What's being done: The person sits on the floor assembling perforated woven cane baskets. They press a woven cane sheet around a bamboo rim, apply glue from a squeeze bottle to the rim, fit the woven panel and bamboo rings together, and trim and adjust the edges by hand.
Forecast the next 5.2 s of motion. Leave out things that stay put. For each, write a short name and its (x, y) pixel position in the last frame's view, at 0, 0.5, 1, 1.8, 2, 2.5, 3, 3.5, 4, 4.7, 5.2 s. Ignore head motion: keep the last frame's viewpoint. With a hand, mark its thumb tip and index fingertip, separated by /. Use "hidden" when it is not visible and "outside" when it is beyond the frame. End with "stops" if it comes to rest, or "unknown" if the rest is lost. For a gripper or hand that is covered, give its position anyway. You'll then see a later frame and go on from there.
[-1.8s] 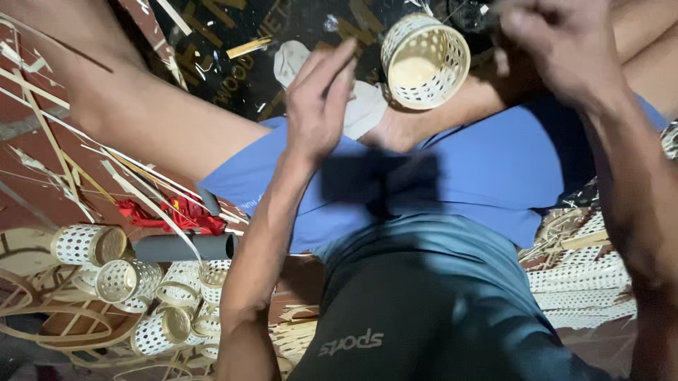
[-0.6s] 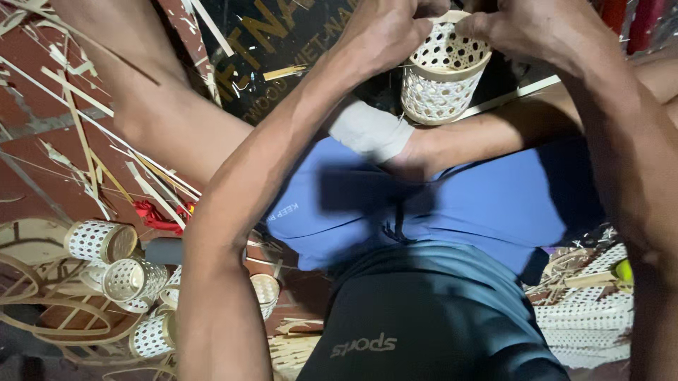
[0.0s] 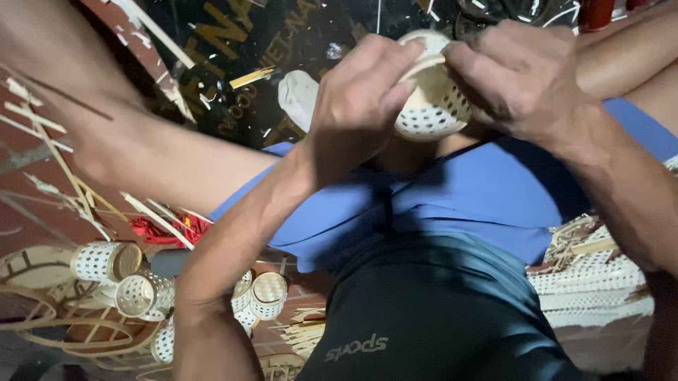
white woven cane basket with bamboo rims: (429, 87) (434, 122) (448, 123) (417, 102) (419, 104) (413, 104) (408, 94) (407, 102) (409, 102) (413, 108) (416, 105)
left hand: (406, 87)/(420, 52) (427, 143)/(421, 124) (424, 134)/(439, 121) (400, 75)/(395, 70) (397, 89)/(396, 78) (400, 75)/(392, 68) (387, 71)/(389, 63) (388, 82)/(391, 62) (390, 87)/(387, 80) (393, 115)/(382, 73) (356, 104)/(355, 68)
right hand: (454, 79)/(452, 54) (461, 134)/(464, 110) (470, 118)/(467, 103) (442, 84)/(441, 66) (434, 83)/(432, 66) (422, 92)/(417, 68) (436, 84)/(429, 59) (425, 81)/(416, 59) (425, 99)/(418, 66) (436, 91)/(434, 65) (472, 57)/(481, 47)

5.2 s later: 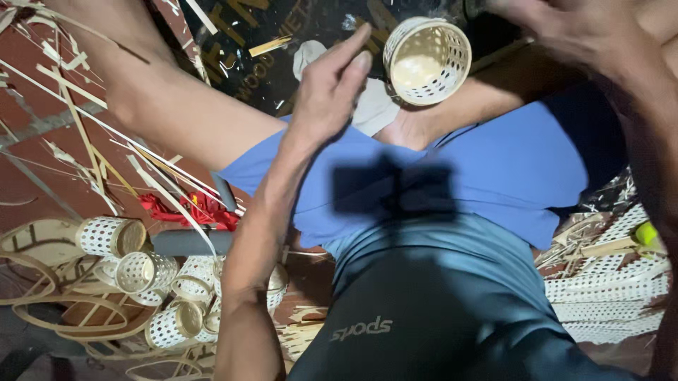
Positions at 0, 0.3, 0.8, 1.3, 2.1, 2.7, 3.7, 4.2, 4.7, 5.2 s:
white woven cane basket with bamboo rims: (427, 60) (428, 61) (424, 66) (424, 66) (443, 98) (440, 79) (422, 26) (432, 37) (489, 95) (485, 126)
left hand: (369, 56)/(370, 24) (395, 67)/(397, 38) (399, 97)/(387, 50) (400, 101)/(385, 55) (413, 168)/(412, 24) (419, 105)/(439, 44) (354, 38)/(436, 28) (456, 122)/(425, 27) (483, 142)/(443, 42) (467, 141)/(472, 47)
right hand: (483, 10)/(491, 3) (467, 57)/(472, 48) (444, 91)/(456, 43) (440, 100)/(457, 41) (509, 33)/(476, 37) (492, 40)/(497, 19) (487, 43)/(489, 17) (509, 42)/(502, 20) (526, 52)/(513, 34) (563, 67)/(543, 46)

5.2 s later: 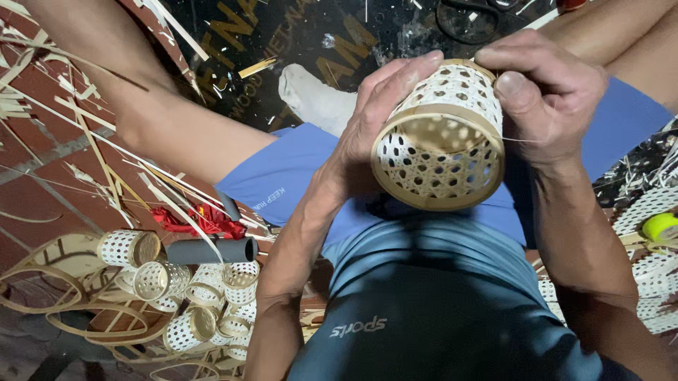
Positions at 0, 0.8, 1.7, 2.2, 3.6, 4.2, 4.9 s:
white woven cane basket with bamboo rims: (440, 135) (480, 135) (426, 64) (417, 62) (504, 61) (489, 79) (489, 83)
left hand: (434, 147)/(423, 63) (473, 145)/(462, 62) (344, 76)/(460, 73) (348, 76)/(436, 56) (491, 108)/(456, 3) (475, 111)/(432, 27) (488, 130)/(433, 32)
right hand: (501, 78)/(487, 58) (595, 73)/(577, 26) (500, 44)/(495, 31) (488, 46)/(483, 24) unknown

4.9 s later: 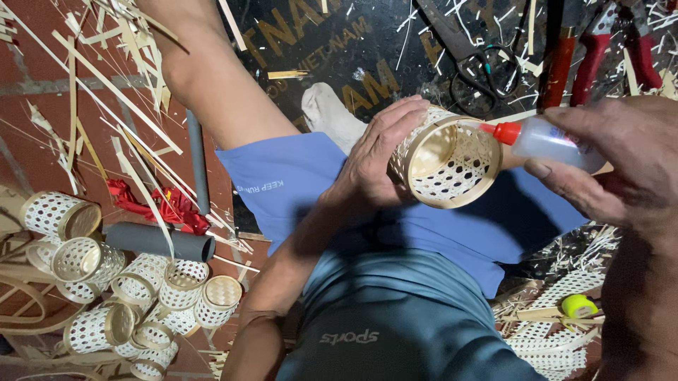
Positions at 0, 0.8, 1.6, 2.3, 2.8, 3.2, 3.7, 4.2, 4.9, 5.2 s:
white woven cane basket with bamboo rims: (447, 157) (420, 139) (421, 140) (423, 130) (432, 124) (435, 124) (449, 128) (452, 130) (471, 152) (471, 152)
glue squeeze bottle with red cap: (549, 144) (584, 161) (567, 168) (569, 196) (550, 202) (552, 204) (534, 209) (535, 210) (546, 191) (540, 190)
left hand: (439, 189)/(419, 111) (422, 164)/(382, 102) (424, 170)/(379, 102) (429, 166)/(377, 92) (434, 177)/(386, 87) (437, 173)/(391, 85) (439, 156)/(405, 84) (441, 154)/(408, 86) (457, 178)/(439, 109) (459, 180)/(440, 110)
right hand: (526, 166)/(540, 115) (559, 174)/(586, 130) (544, 181)/(568, 140) (551, 208)/(569, 162) (535, 216)/(549, 169) (541, 219)/(551, 173) (516, 228)/(534, 180) (516, 226)/(534, 181) (526, 203)/(545, 160) (522, 205)/(539, 159)

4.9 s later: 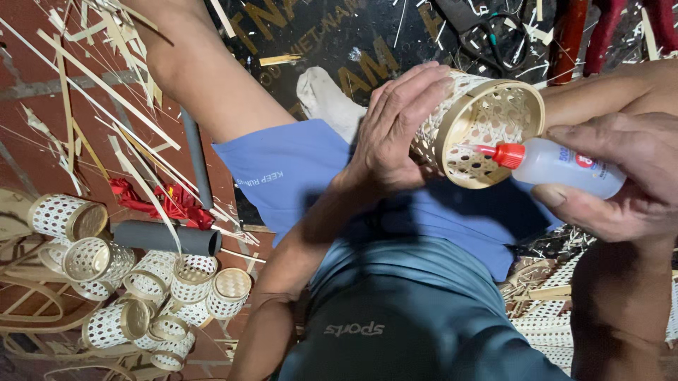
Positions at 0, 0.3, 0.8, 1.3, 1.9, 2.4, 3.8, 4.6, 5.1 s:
white woven cane basket with bamboo rims: (479, 129) (479, 128) (481, 133) (472, 145) (467, 167) (465, 158) (436, 162) (429, 99) outside
glue squeeze bottle with red cap: (561, 167) (556, 166) (551, 169) (576, 156) (477, 150) (484, 143) (426, 173) (610, 130) (625, 106)
left hand: (465, 158)/(443, 83) (467, 160)/(444, 84) (468, 162)/(445, 88) (460, 173)/(442, 94) (458, 205)/(447, 112) (455, 180)/(447, 105) (436, 163)/(405, 118) (432, 145)/(403, 59) (321, 16)/outside
right hand: (540, 181)/(561, 133) (536, 183)/(554, 132) (533, 200)/(523, 153) (546, 184)/(557, 131) (528, 165)/(503, 132) (500, 158)/(475, 119) (464, 213)/(460, 164) (585, 159)/(611, 116) unknown

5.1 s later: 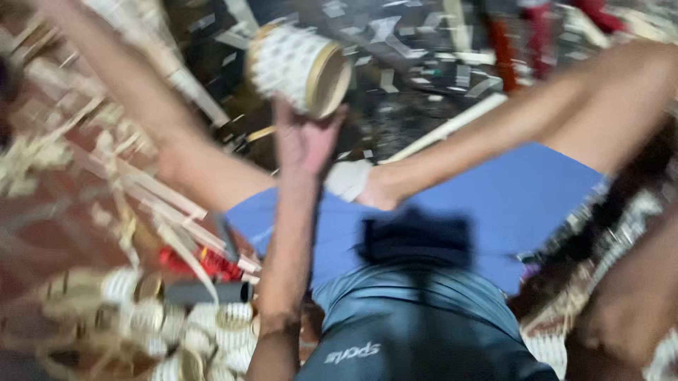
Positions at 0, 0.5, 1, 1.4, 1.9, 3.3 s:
white woven cane basket with bamboo rims: (299, 71) (385, 91) (400, 97) (388, 106) (373, 109) (317, 114)
glue squeeze bottle with red cap: (567, 111) (591, 87) (441, 112) (420, 110) (427, 84) (410, 163)
left hand: (282, 95)/(304, 72) (328, 117)/(403, 89) (342, 125)/(415, 100) (335, 132)/(406, 107) (325, 135)/(385, 107) (283, 174)/(321, 106)

